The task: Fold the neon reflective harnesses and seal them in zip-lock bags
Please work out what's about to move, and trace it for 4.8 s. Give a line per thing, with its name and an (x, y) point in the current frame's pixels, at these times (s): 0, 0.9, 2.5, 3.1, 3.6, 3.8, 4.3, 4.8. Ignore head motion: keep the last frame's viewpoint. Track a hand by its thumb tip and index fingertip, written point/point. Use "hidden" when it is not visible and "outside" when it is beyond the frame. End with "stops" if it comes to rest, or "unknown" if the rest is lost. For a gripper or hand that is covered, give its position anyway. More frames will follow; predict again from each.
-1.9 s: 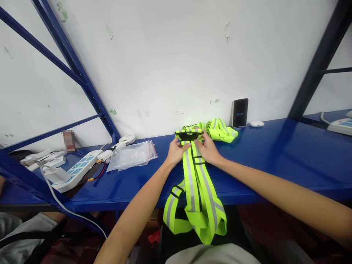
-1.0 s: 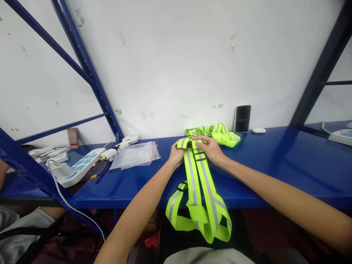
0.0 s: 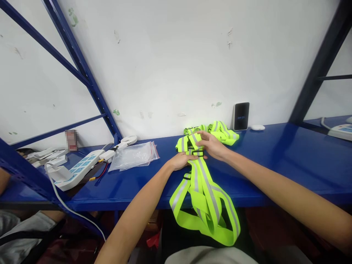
neon yellow reflective harness: (201, 187) (199, 181) (196, 181) (197, 179) (196, 172) (197, 168) stops
left hand: (202, 158)/(204, 156) (188, 137)/(200, 142) unknown

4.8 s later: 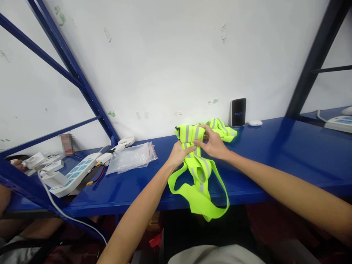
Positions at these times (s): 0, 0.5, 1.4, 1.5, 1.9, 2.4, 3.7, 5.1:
neon yellow reflective harness: (196, 165) (193, 166) (190, 168) (190, 167) (192, 165) (189, 154) (187, 143) (199, 130)
left hand: (197, 146)/(194, 140) (197, 153)/(195, 145) (195, 150)/(194, 145) (190, 143)/(192, 142) (185, 142)/(184, 134) (181, 142)/(178, 129) (182, 137)/(172, 124) (193, 141)/(183, 124)
right hand: (194, 142)/(195, 129) (193, 142)/(193, 130) (192, 143)/(191, 134) (192, 144)/(191, 136) (194, 144)/(188, 138) (196, 137)/(188, 132) (192, 141)/(193, 140) (200, 126)/(202, 120)

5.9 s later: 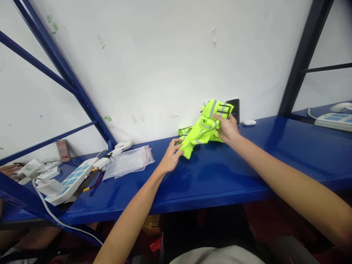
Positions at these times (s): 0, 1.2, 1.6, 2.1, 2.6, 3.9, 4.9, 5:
neon yellow reflective harness: (208, 125) (190, 136) (187, 143) (188, 148) (185, 149) (186, 144) (184, 140) (184, 140)
left hand: (183, 151)/(187, 154) (188, 141)/(177, 147) (190, 148)/(188, 141) (187, 144)/(189, 137) (191, 149)/(187, 138) (189, 145)/(184, 132) (175, 148)/(174, 133) (177, 148)/(175, 133)
right hand: (212, 115)/(217, 111) (193, 130)/(194, 124) (188, 141)/(189, 131) (194, 143)/(185, 134) (191, 148)/(184, 137) (196, 143)/(186, 131) (188, 151)/(183, 139) (187, 149)/(185, 137)

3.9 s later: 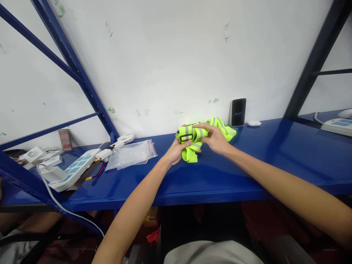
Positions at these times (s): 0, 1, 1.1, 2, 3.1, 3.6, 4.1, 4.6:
neon yellow reflective harness: (191, 140) (189, 136) (190, 135) (190, 141) (197, 141) (192, 146) (192, 147) (184, 149)
clear zip-lock bag: (135, 153) (135, 153) (135, 153) (135, 153) (163, 141) (165, 149) (167, 149) (167, 151)
left hand: (195, 140)/(189, 128) (179, 143)/(179, 128) (182, 142)/(180, 128) (195, 144)/(186, 137) (191, 144)/(190, 148) (193, 155)/(190, 132) (191, 153)/(191, 134) (187, 153)/(186, 136)
right hand: (200, 140)/(192, 127) (192, 146)/(189, 134) (192, 145)/(190, 132) (195, 134)/(197, 135) (198, 131)/(201, 133) (196, 135)/(196, 137) (190, 140)/(192, 139) (189, 150)/(182, 140)

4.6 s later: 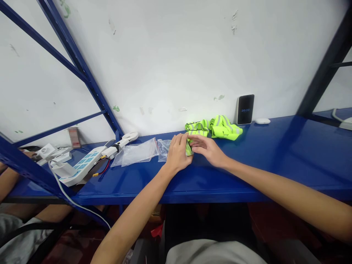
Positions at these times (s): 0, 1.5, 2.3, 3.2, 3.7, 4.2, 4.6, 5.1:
neon yellow reflective harness: (188, 147) (181, 169) stops
clear zip-lock bag: (171, 150) (182, 170) (184, 171) stops
left hand: (191, 152)/(190, 134) (189, 147)/(184, 153) (192, 151)/(190, 153) stops
right hand: (192, 149)/(186, 138) (191, 152)/(195, 157) (192, 156)/(193, 159) (193, 155)/(194, 157) stops

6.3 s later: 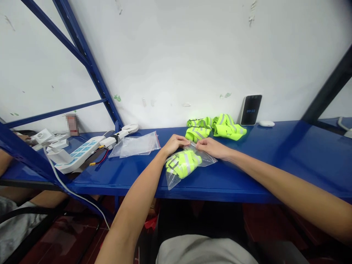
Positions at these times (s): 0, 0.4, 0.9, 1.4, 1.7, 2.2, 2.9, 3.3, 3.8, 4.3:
neon yellow reflective harness: (183, 163) (186, 162) (176, 143) (155, 128) stops
clear zip-lock bag: (186, 163) (189, 161) (179, 140) (159, 128) stops
neon yellow reflective harness: (197, 133) (197, 133) (197, 133) (197, 133) (197, 138) (197, 145) (197, 157) (196, 156) (190, 167) (192, 180)
left hand: (191, 144)/(191, 145) (190, 143)/(190, 144) (189, 137)/(188, 143) (189, 137)/(190, 143) (183, 133)/(184, 138) (184, 141)/(187, 132) (185, 144)/(187, 127) (187, 135)/(183, 126) (181, 128)/(182, 128) (190, 138)/(190, 139)
right hand: (195, 148)/(202, 152) (211, 157)/(219, 162) (196, 122)/(197, 124) (188, 112)/(186, 116) (198, 133)/(193, 133) (201, 146)/(192, 133) (201, 131)/(203, 133) (199, 133)/(201, 136) (199, 135)/(200, 125) (203, 127)/(204, 121)

